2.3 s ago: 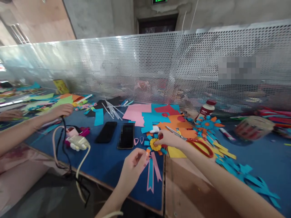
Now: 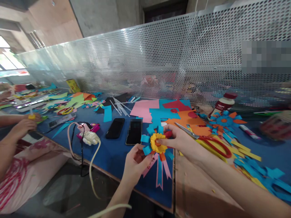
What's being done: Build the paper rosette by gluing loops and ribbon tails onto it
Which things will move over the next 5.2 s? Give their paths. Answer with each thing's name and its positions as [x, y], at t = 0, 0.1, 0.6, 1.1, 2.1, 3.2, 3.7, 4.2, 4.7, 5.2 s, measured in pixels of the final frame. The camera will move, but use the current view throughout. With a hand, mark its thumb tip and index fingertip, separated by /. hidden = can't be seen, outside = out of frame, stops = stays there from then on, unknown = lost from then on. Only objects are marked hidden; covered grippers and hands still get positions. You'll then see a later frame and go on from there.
paper rosette with yellow flower center: [158, 143] [158, 143] [158, 144] [157, 144] [156, 144] [157, 143] [157, 143] [156, 141] [158, 136] [159, 137]
left hand: [153, 154]/[148, 152] [153, 154]/[148, 153] [152, 154]/[146, 152] [152, 154]/[146, 150] [151, 153]/[144, 141] [153, 145]/[145, 131] [155, 145]/[144, 129] [153, 142]/[142, 127] [155, 147]/[153, 139] [155, 149]/[154, 142]
right hand: [155, 140]/[162, 133] [156, 140]/[162, 133] [156, 141]/[161, 133] [156, 141]/[161, 134] [155, 142]/[161, 136] [157, 140]/[161, 134] [157, 140]/[160, 134] [159, 136]/[163, 126] [161, 133]/[164, 120] [162, 135]/[164, 120]

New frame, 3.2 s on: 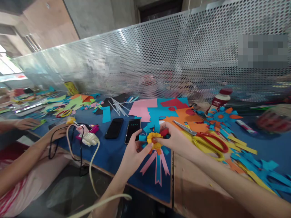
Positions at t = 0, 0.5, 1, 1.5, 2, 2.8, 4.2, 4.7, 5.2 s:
paper rosette with yellow flower center: [155, 140] [154, 140] [153, 139] [155, 134] [156, 135] [156, 136] [163, 132] [158, 145] [158, 147]
pink ribbon tail: [148, 163] [148, 163] [148, 163] [148, 163] [148, 163] [148, 163] [152, 156] [153, 156] [151, 159]
left hand: [151, 142]/[143, 130] [152, 143]/[142, 128] [150, 140]/[140, 126] [153, 144]/[150, 137] [153, 147]/[152, 140] [150, 144]/[148, 144] [156, 155]/[157, 145] [153, 171]/[156, 166] [165, 186]/[163, 167]
right hand: [155, 138]/[158, 132] [154, 138]/[157, 132] [156, 134]/[160, 124] [158, 131]/[160, 119] [159, 132]/[161, 119] [158, 134]/[160, 120] [164, 130]/[164, 126] [159, 143]/[161, 133] [158, 144]/[159, 135]

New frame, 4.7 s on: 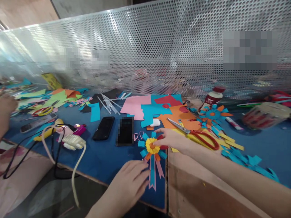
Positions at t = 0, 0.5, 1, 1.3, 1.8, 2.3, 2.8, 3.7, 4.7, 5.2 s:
blue and pink ribbon tail: [152, 173] [154, 170] [153, 161] [153, 161] [153, 168] [154, 165] [154, 164] [153, 168] stops
pink ribbon tail: [146, 159] [144, 162] [145, 161] [145, 160] [143, 160] [142, 164] [143, 162] [143, 161] [145, 159] [145, 160]
pink ribbon tail: [160, 168] [160, 168] [160, 168] [160, 168] [159, 165] [160, 163] [159, 162] [160, 162] stops
left hand: [147, 176]/[150, 170] [159, 192]/[157, 171] [165, 195]/[162, 171] [164, 194]/[163, 173] [148, 183]/[151, 170] [154, 190]/[156, 172] [156, 191]/[155, 172] [155, 190]/[152, 169] [149, 179]/[149, 165] [148, 180]/[149, 166]
right hand: [153, 144]/[155, 133] [152, 145]/[153, 134] [153, 144]/[152, 134] [160, 141]/[157, 137] [167, 180]/[161, 173] [170, 158]/[162, 155] [167, 167]/[161, 165] [168, 169]/[162, 168] [170, 171]/[163, 166] [168, 174]/[163, 171]

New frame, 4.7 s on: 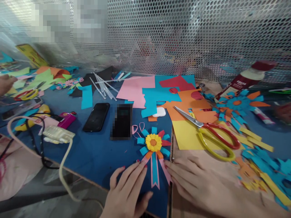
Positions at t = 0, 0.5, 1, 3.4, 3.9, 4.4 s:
pink ribbon tail: [144, 162] [144, 162] [146, 164] [144, 175] stops
right hand: [175, 179]/[166, 170] [174, 183]/[166, 176] [172, 187]/[165, 178] [179, 193]/[170, 184] [172, 184]/[164, 173] [172, 183]/[165, 173]

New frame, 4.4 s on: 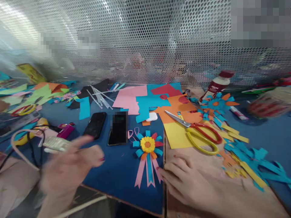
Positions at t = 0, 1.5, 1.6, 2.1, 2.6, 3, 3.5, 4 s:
paper rosette with yellow flower center: [148, 144] [147, 145] [147, 145] [147, 145] [145, 144] [149, 130] [144, 134] [144, 134]
left hand: [78, 155]/[91, 143] [139, 162]/[144, 152] [141, 162]/[144, 150] [141, 164]/[144, 150] [135, 170]/[141, 162] [130, 148]/[126, 131] [135, 138]/[132, 123] [137, 139]/[133, 123]
right hand: [165, 178]/[159, 171] [157, 155]/[148, 150] [155, 157]/[148, 152] [152, 160]/[150, 156] [149, 148]/[148, 152] [155, 126]/[156, 129] [155, 129]/[151, 131] [146, 133]/[146, 132]

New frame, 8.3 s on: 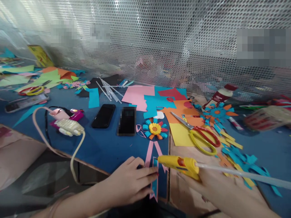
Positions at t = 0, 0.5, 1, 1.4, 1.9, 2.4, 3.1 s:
yellow hot glue gun: hidden hidden [180, 163] [175, 162] [161, 98] [60, 89] [69, 94]
paper rosette with yellow flower center: [155, 129] [155, 129] [155, 129] [155, 129] [155, 129] [155, 129] [147, 129]
blue and pink ribbon tail: [155, 179] [155, 179] [155, 179] [155, 173] [123, 182] [103, 168] [152, 148]
left hand: [150, 189]/[160, 174] [151, 211]/[159, 174] [153, 198]/[159, 177] [152, 193]/[160, 185] [110, 215]/[129, 207] [95, 210]/[108, 188] [146, 165]/[157, 165]

